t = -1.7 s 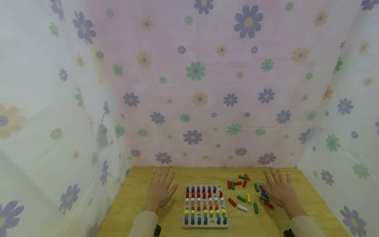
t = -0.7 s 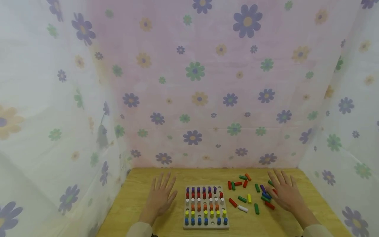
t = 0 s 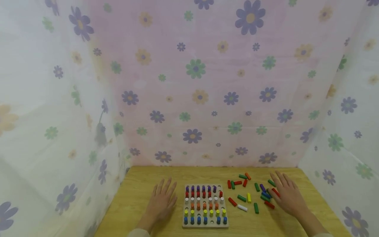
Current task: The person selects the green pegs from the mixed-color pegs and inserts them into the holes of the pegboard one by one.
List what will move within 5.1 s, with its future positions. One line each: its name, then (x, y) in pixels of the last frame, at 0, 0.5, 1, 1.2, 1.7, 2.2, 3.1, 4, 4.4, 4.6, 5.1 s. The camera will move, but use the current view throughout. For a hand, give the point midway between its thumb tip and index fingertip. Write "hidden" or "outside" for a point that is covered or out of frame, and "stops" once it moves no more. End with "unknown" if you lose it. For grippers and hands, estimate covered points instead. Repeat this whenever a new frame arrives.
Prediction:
left hand: (173, 190) (174, 192) (177, 193) (177, 195) (178, 197) (179, 199) (181, 200) stops
right hand: (265, 182) (265, 184) (264, 189) (263, 191) (260, 195) (258, 200) (253, 205) stops

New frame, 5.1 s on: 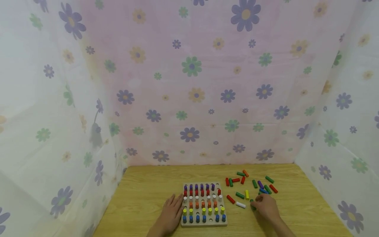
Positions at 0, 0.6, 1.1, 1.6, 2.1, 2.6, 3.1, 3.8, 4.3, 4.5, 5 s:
green cylindrical peg: (252, 204) (252, 204) (252, 207) (251, 207) (255, 207) (253, 204) (248, 200) (238, 197) (233, 194) (231, 193) (226, 191)
right hand: (249, 202) (249, 202) (249, 204) (249, 206) (252, 204) (251, 200) (245, 197) (236, 194) (231, 191) (228, 190) (223, 188)

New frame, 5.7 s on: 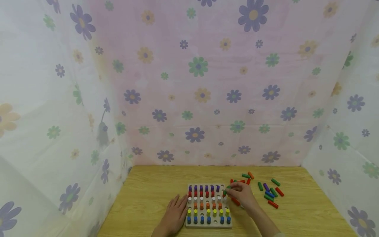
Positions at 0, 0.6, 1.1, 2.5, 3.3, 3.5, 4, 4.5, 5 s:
green cylindrical peg: (226, 191) (219, 189) (211, 189) (198, 181) (195, 182) stops
right hand: (223, 188) (216, 187) (208, 186) (195, 179) (189, 181) stops

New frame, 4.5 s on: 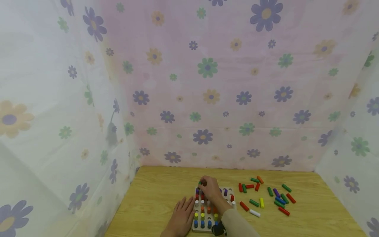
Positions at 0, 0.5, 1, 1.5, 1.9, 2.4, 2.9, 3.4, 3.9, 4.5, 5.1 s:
right hand: (195, 184) (194, 184) (193, 184) (193, 185) (192, 186) (193, 183) (196, 180) (205, 183) (213, 187) (220, 191) (231, 196)

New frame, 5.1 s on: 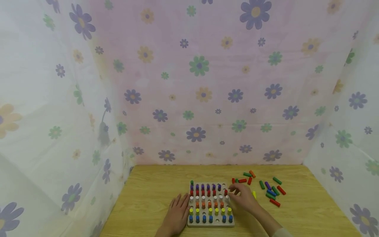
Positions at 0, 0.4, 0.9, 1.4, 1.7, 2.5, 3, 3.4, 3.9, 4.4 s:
green cylindrical peg: (247, 196) (247, 196) (247, 196) (247, 196) (246, 197) (243, 197) (243, 196) (242, 195) (239, 193) (238, 192)
right hand: (224, 192) (234, 195) (245, 197) (246, 199) (245, 200) (242, 200) (242, 199) (240, 198) (238, 197) (236, 196)

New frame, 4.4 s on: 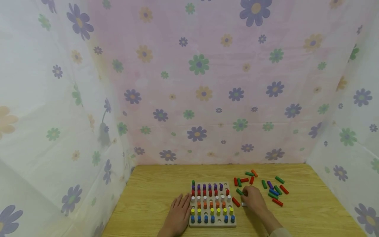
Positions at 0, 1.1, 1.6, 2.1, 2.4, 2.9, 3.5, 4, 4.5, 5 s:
green cylindrical peg: (240, 192) (241, 190) (241, 188) (241, 186) (242, 185) (238, 186) (230, 184) (226, 185) (221, 184) (218, 183)
right hand: (238, 196) (239, 194) (239, 189) (239, 186) (238, 186) (234, 185) (227, 184) (223, 184) (218, 184) (214, 184)

